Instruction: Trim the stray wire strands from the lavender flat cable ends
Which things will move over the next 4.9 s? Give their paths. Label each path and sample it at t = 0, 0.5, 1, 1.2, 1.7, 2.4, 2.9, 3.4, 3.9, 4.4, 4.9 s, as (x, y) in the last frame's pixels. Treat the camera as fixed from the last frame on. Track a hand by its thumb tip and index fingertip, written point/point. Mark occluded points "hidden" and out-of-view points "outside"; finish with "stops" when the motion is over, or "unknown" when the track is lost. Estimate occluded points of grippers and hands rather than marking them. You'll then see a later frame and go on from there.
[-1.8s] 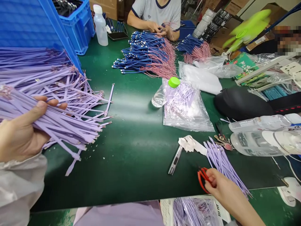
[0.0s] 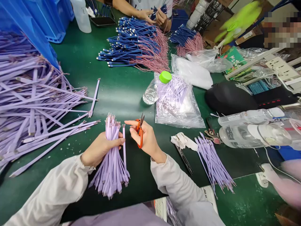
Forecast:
orange-handled scissors: (140, 129) (139, 130) (138, 133) (136, 135) (143, 128) (139, 136) (139, 131) (137, 137) (141, 132) (136, 140) (139, 139)
single lavender flat cable: (125, 151) (125, 151) (130, 153) (130, 153) (130, 153) (130, 153) (138, 150) (138, 160) stops
single lavender flat cable: hidden hidden (124, 151) (124, 152) (128, 154) (133, 159) stops
left hand: (128, 142)/(123, 138) (129, 141)/(125, 139) (128, 138)/(123, 138) (128, 138)/(123, 141) (127, 136)/(127, 133) (127, 137)/(125, 137) (128, 137)/(120, 142) (128, 138)/(120, 140) (126, 136)/(125, 135) (126, 136)/(123, 139) (127, 138)/(124, 138)
right hand: (132, 129)/(124, 123) (127, 131)/(126, 130) (132, 128)/(126, 122) (131, 132)/(122, 124) (131, 126)/(131, 129) (131, 130)/(125, 125) (135, 126)/(130, 121) (131, 132)/(124, 129) (136, 127)/(133, 123) (131, 135)/(123, 132) (132, 134)/(125, 134)

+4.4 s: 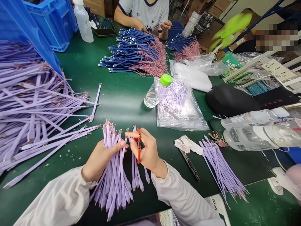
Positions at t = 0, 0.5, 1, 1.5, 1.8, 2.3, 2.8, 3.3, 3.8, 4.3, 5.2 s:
orange-handled scissors: (139, 144) (142, 143) (142, 141) (133, 140) (132, 140) (133, 138) (132, 138) (132, 141) (142, 134) (137, 143) (135, 139)
bundle of lavender flat cables: (113, 168) (112, 170) (110, 166) (108, 163) (108, 163) (108, 163) (108, 164) (111, 165) (111, 167) (110, 167) (108, 164)
left hand: (128, 140)/(125, 144) (129, 142)/(126, 143) (125, 138)/(123, 139) (121, 136)/(118, 134) (122, 135)/(118, 135) (122, 136)/(117, 138) (121, 136)/(117, 138) (124, 138)/(124, 134) (128, 145)/(123, 143) (129, 143)/(124, 143) (124, 140)/(121, 142)
right hand: (133, 139)/(125, 136) (134, 138)/(127, 138) (128, 146)/(130, 138) (139, 138)/(135, 138) (137, 137)/(135, 137) (139, 136)/(134, 135) (139, 137)/(133, 134) (123, 142)/(128, 147) (139, 132)/(138, 135) (133, 140)/(125, 140) (142, 138)/(135, 137)

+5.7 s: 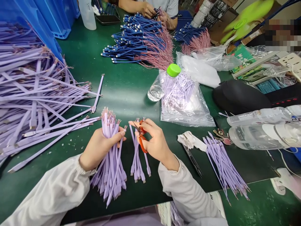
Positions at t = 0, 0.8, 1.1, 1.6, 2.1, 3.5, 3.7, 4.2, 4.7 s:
orange-handled scissors: (142, 133) (141, 137) (139, 132) (147, 128) (141, 137) (143, 137) (141, 134) (138, 130) (139, 132)
right hand: (138, 132)/(130, 125) (136, 133)/(129, 130) (128, 132)/(128, 133) (143, 124)/(138, 120) (136, 134)/(127, 131) (137, 132)/(127, 129) (135, 132)/(126, 126) (144, 129)/(138, 128) (147, 130)/(140, 130)

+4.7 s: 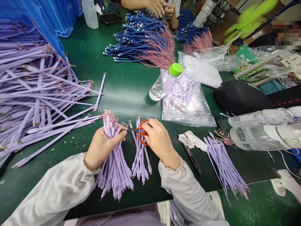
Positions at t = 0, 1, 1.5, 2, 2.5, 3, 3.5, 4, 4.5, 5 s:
orange-handled scissors: (140, 131) (141, 128) (141, 130) (154, 121) (142, 130) (143, 132) (141, 136) (139, 130) (139, 131) (141, 129)
left hand: (128, 131)/(124, 130) (129, 128)/(125, 131) (133, 133)/(130, 136) (130, 129)/(127, 129) (132, 133)/(127, 132) (132, 131)/(127, 133) (131, 130)/(127, 132) (129, 130)/(124, 129) (129, 131)/(125, 129) (134, 134)/(129, 132)
right hand: (148, 129)/(141, 129) (144, 125)/(138, 122) (129, 130)/(129, 132) (146, 119)/(150, 125) (136, 125)/(128, 120) (139, 127)/(131, 121) (139, 132)/(128, 128) (146, 129)/(140, 127) (147, 129)/(140, 129) (133, 127)/(136, 132)

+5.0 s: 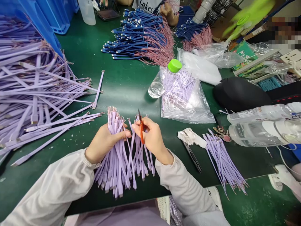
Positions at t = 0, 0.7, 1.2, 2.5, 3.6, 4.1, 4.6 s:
right hand: (133, 124)/(136, 129) (135, 126)/(134, 127) (140, 124)/(133, 118) (136, 122)/(136, 125) (141, 126)/(132, 124) (131, 126)/(132, 130) (140, 126)/(131, 121)

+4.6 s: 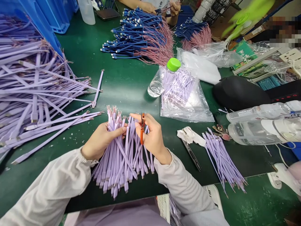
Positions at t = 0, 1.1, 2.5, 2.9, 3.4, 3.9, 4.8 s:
orange-handled scissors: (142, 127) (142, 127) (142, 118) (141, 117) (146, 122) (144, 120) (142, 126)
left hand: (132, 128)/(126, 131) (131, 127)/(128, 130) (131, 126)/(126, 129) (130, 126)/(126, 128) (131, 125)/(128, 125) stops
right hand: (138, 124)/(130, 120) (137, 124)/(130, 123) (147, 116)/(142, 116) (147, 116)/(141, 111) (141, 117)/(133, 111) (135, 117)/(135, 120) (139, 122)/(130, 118)

